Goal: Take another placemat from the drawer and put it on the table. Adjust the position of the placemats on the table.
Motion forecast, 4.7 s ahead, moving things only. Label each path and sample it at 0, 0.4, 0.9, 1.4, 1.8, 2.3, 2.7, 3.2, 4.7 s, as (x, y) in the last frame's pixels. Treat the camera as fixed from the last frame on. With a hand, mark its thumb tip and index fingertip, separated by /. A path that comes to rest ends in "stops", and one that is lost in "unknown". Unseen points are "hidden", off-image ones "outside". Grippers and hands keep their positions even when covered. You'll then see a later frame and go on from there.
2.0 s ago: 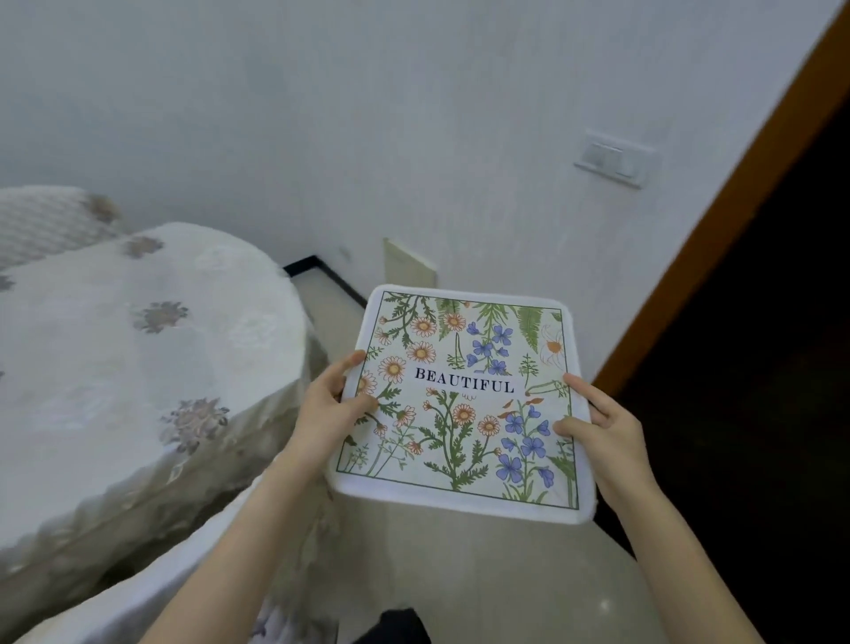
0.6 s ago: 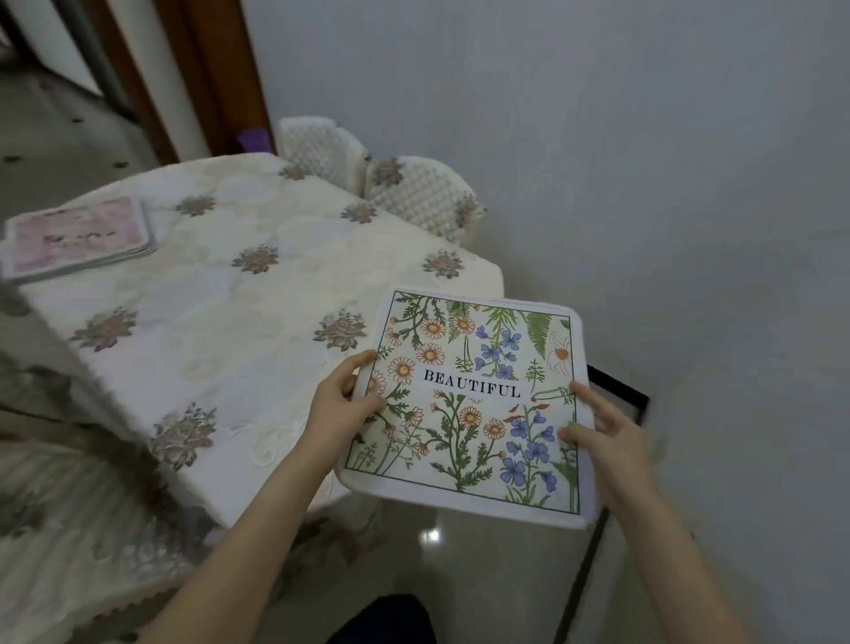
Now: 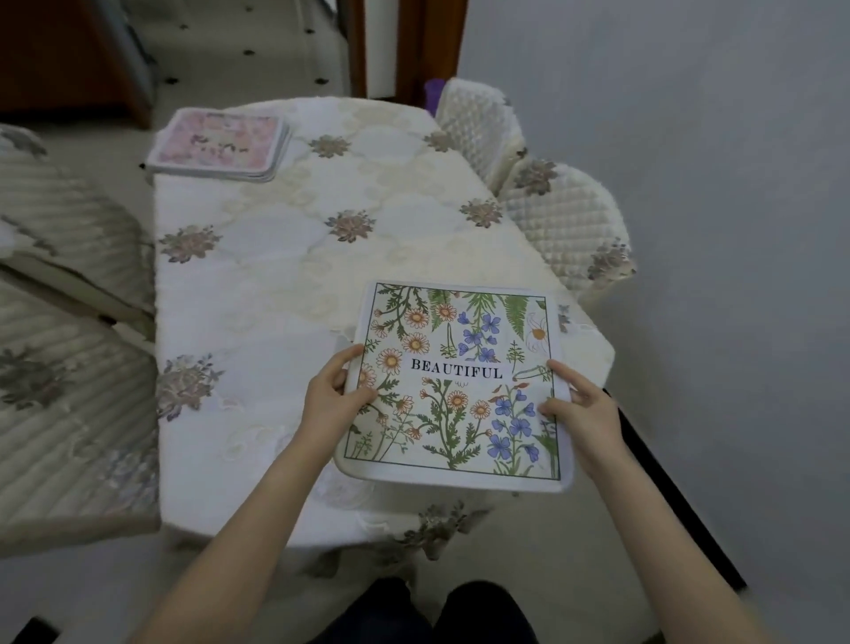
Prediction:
daisy and blue wildflower placemat: (456, 381) (446, 377) (439, 411) (426, 420) (428, 425) (432, 425) (432, 433) (437, 422) (406, 401)
left hand: (374, 393)/(365, 348) (400, 407)/(377, 372) (405, 444)/(384, 411) (384, 453)/(368, 418) (382, 462)/(362, 429) (408, 383)/(388, 359) (400, 380)/(381, 358) (411, 400)/(387, 375) (452, 560)/(417, 533)
right hand: (542, 411)/(546, 365) (534, 374)/(525, 337) (522, 396)/(507, 365) (506, 407)/(492, 375) (500, 411)/(492, 374) (434, 375)/(427, 350) (423, 371)/(420, 344) (467, 372)/(467, 347) (485, 445)/(459, 436)

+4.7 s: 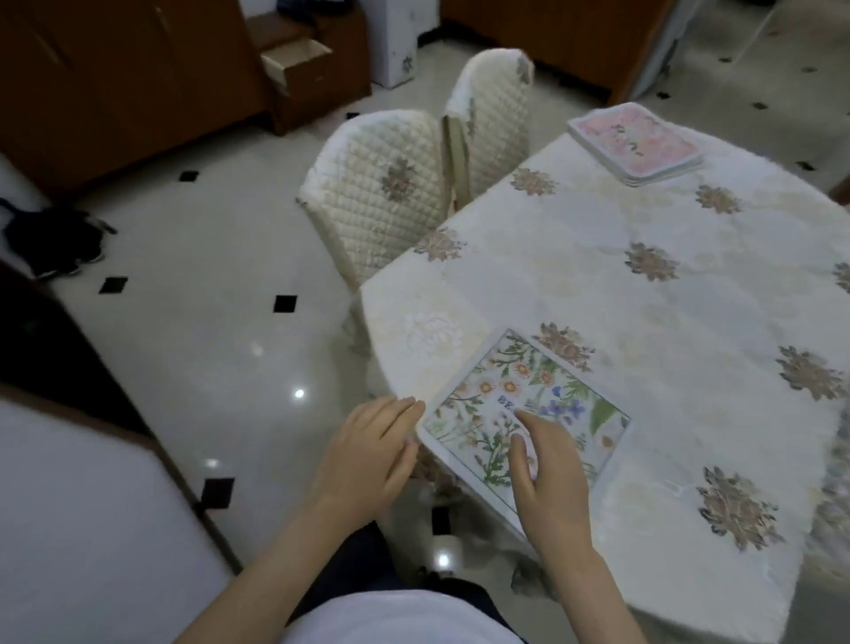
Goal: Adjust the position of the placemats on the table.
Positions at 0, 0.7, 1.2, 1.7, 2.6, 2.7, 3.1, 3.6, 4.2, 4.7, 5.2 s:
left hand: (412, 442)/(419, 410) (87, 307)/(95, 281) (105, 180)/(113, 170) (149, 49)/(157, 44) outside outside outside outside outside/(631, 3) (668, 24)/(677, 36) (688, 79)/(694, 96)
right hand: (515, 432)/(510, 412) (235, 278)/(247, 260) (197, 155)/(211, 148) (241, 62)/(256, 63) (373, 2)/(393, 9) outside/(411, 1) outside outside (614, 5)/(625, 21) (649, 32)/(654, 50) (640, 87)/(640, 97)

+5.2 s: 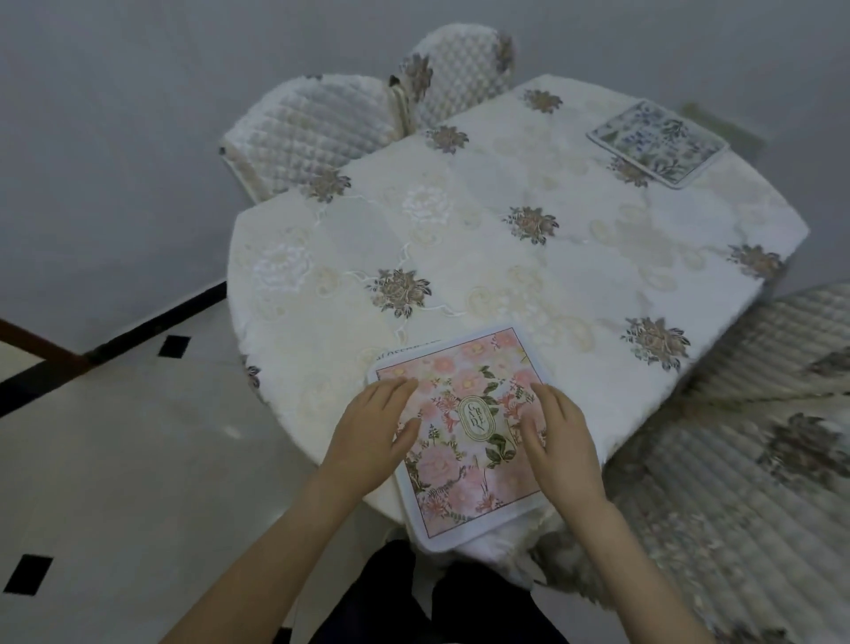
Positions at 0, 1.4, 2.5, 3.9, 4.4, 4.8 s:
pink floral placemat: (471, 425) (484, 432) outside outside outside outside
left hand: (416, 416)/(412, 383) (443, 468)/(425, 412) outside outside outside outside
right hand: (526, 414)/(532, 384) (563, 454)/(542, 398) outside outside outside outside

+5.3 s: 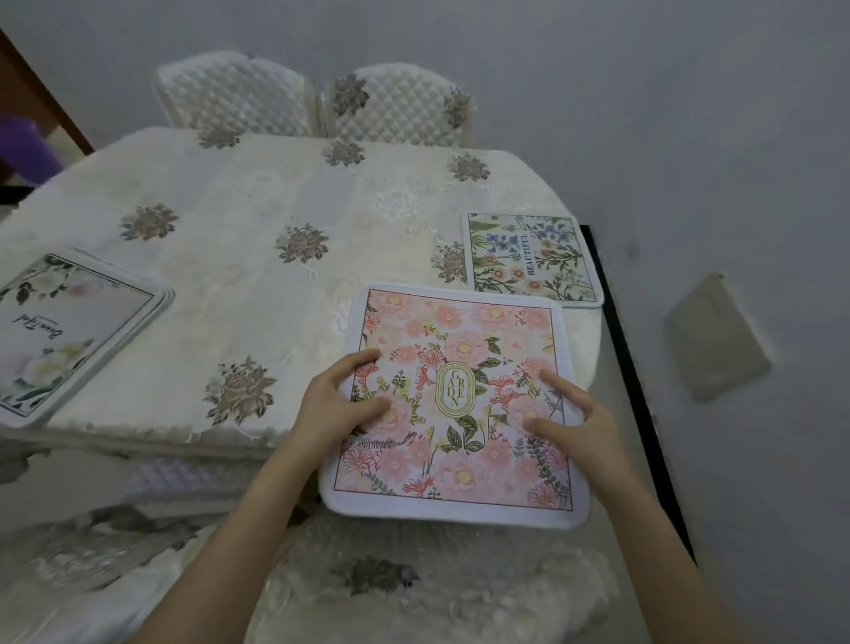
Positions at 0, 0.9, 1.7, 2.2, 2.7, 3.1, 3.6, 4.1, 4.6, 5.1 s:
pink floral placemat: (456, 393) (433, 360) stops
left hand: (388, 401)/(382, 351) (388, 365)/(380, 336) (431, 329)/(424, 302) (398, 328)/(388, 304) (429, 383)/(422, 357) (389, 395)/(381, 367) (391, 374)/(391, 372) outside/(332, 620) outside outside
right hand: (523, 424)/(537, 372) (480, 370)/(487, 339) (417, 317)/(423, 300) (469, 328)/(477, 307) (427, 378)/(437, 355) (465, 389)/(474, 360) (469, 372)/(464, 356) (443, 621)/(423, 550) outside outside

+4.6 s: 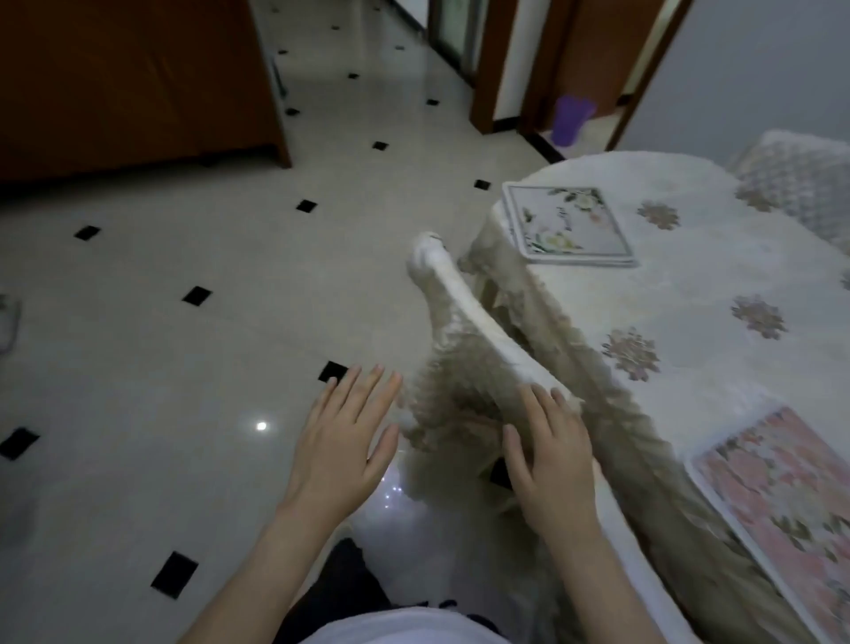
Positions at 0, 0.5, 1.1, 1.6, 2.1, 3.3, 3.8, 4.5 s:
white placemat with corner roses: (566, 222) (566, 222) (566, 222) (566, 222) (566, 222) (557, 229) (559, 225) (583, 188)
left hand: (391, 422)/(394, 377) (250, 282)/(257, 259) (309, 114)/(316, 113) (379, 77)/(394, 80) (464, 95)/(481, 104) (550, 176)/(573, 176) (544, 179)/(569, 176) (579, 140)/(608, 137)
right hand: (513, 427)/(522, 391) (325, 281)/(336, 260) (373, 133)/(385, 128) (407, 103)/(428, 108) (474, 121)/(495, 134) (574, 227)/(595, 237) (560, 220)/(586, 224) (568, 177)/(597, 179)

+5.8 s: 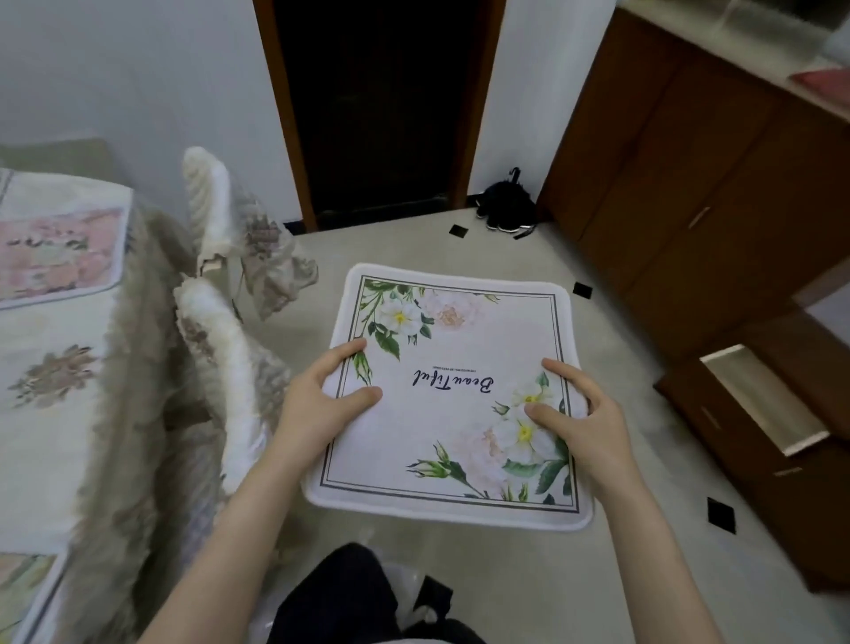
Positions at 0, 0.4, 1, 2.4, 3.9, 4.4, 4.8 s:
white placemat with corner roses: (453, 385) (425, 223) (408, 66) outside outside outside outside
left hand: (378, 389)/(369, 339) (371, 233)/(359, 200) (370, 74)/(358, 50) outside outside outside outside
right hand: (525, 409)/(541, 363) (476, 239)/(484, 205) (446, 76)/(449, 54) outside outside outside outside

